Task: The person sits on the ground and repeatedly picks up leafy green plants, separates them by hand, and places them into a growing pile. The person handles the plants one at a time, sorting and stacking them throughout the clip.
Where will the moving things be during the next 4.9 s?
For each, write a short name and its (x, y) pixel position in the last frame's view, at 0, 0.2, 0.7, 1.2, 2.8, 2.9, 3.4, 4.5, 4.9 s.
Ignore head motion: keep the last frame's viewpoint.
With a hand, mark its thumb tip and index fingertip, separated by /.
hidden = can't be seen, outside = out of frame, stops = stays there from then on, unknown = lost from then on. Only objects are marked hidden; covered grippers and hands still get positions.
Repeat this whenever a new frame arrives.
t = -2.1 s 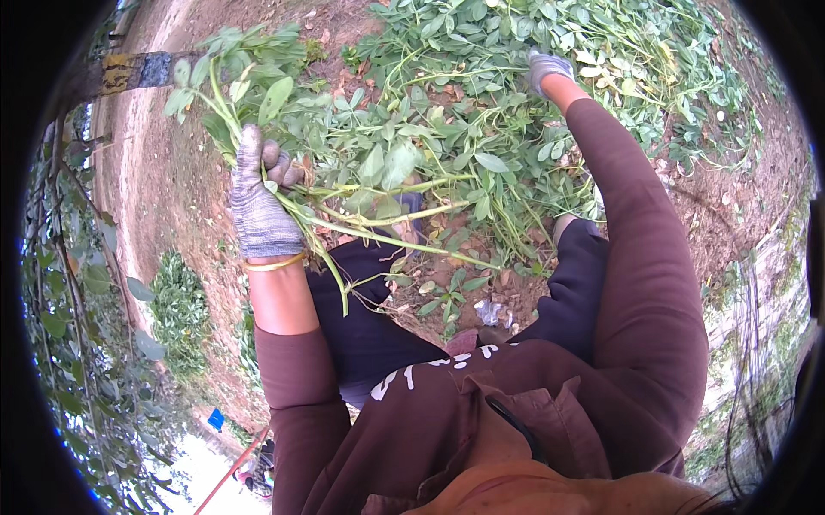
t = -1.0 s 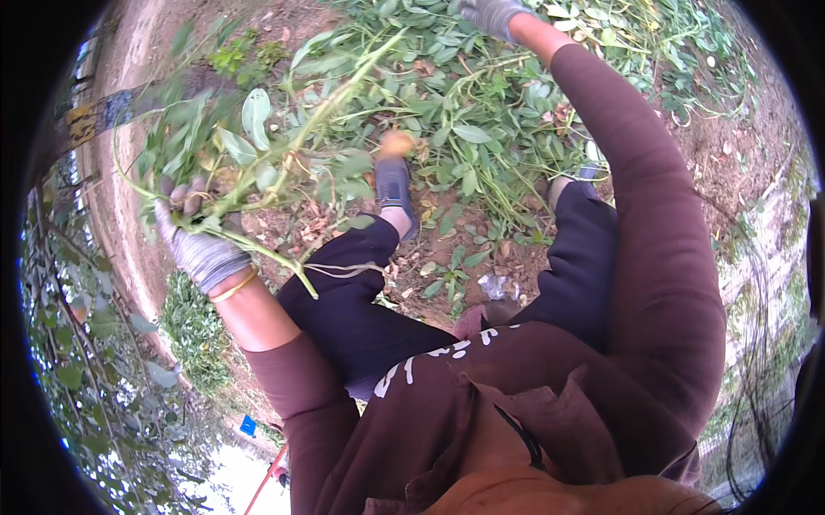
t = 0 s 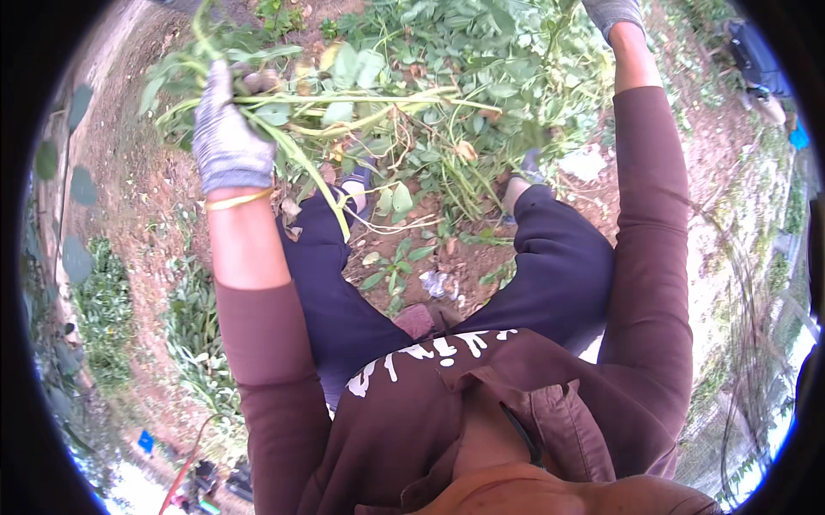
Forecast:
bunch of leafy green plants: (284, 98) (304, 97) (308, 108) (371, 129) (198, 141) (198, 144) (208, 133) (432, 73) (447, 61)
leafy green plant stem: (557, 39) (633, 10) (684, 82) (619, 48) hidden hidden hidden hidden hidden
leafy green plant stem: hidden hidden hidden hidden hidden hidden (371, 160) (561, 43) hidden
left hand: (215, 63)/(236, 67) (248, 50)/(267, 60) (270, 50)/(288, 55) (389, 104)/(410, 76) (131, 140)/(145, 145) (132, 138)/(146, 145) (147, 126)/(164, 131) (438, 66)/(457, 76) (495, 80)/(499, 77)
right hand: outside (663, 9)/outside (682, 80)/(671, 73) (634, 31)/(636, 30) (400, 109)/(411, 103) (399, 104)/(409, 99) (361, 170)/(389, 147) (584, 76)/(571, 78) (461, 130)/(468, 124)

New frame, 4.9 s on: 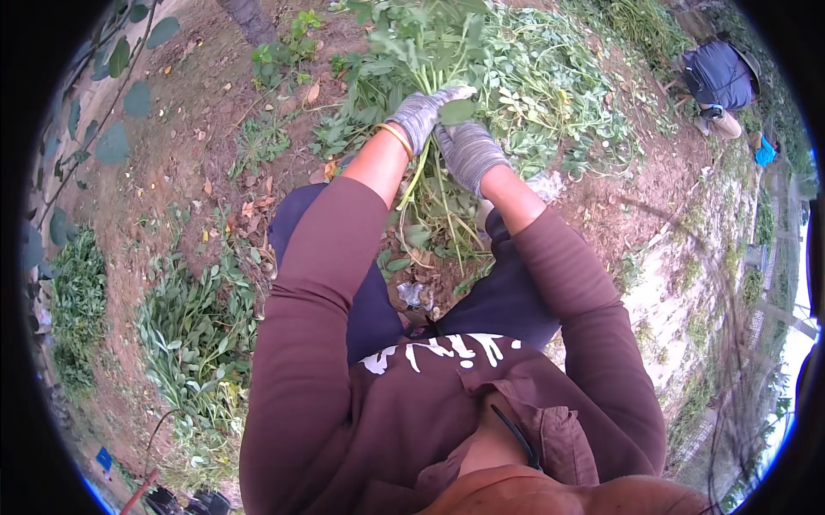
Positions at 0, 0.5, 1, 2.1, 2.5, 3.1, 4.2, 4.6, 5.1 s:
bunch of leafy green plants: (432, 77) (518, 69) (539, 72) (441, 15) (153, 154) (127, 401) (178, 352) (196, 348) (196, 348)
left hand: (465, 90)/(468, 93) (507, 136)/(487, 103) (535, 161)/(525, 115) (415, 47)/(421, 22) (132, 172)/(134, 148) (120, 400)/(99, 395) (179, 373)/(155, 375) (303, 385)/(295, 362) (504, 484)/(526, 479)
right hand: (440, 125)/(445, 124) (546, 100)/(500, 87) (535, 95)/(526, 79) (475, 105)/(466, 90) (449, 116)/(444, 107) (466, 151)/(462, 144) (488, 196)/(487, 188) (460, 235)/(459, 223) (432, 236)/(435, 222)

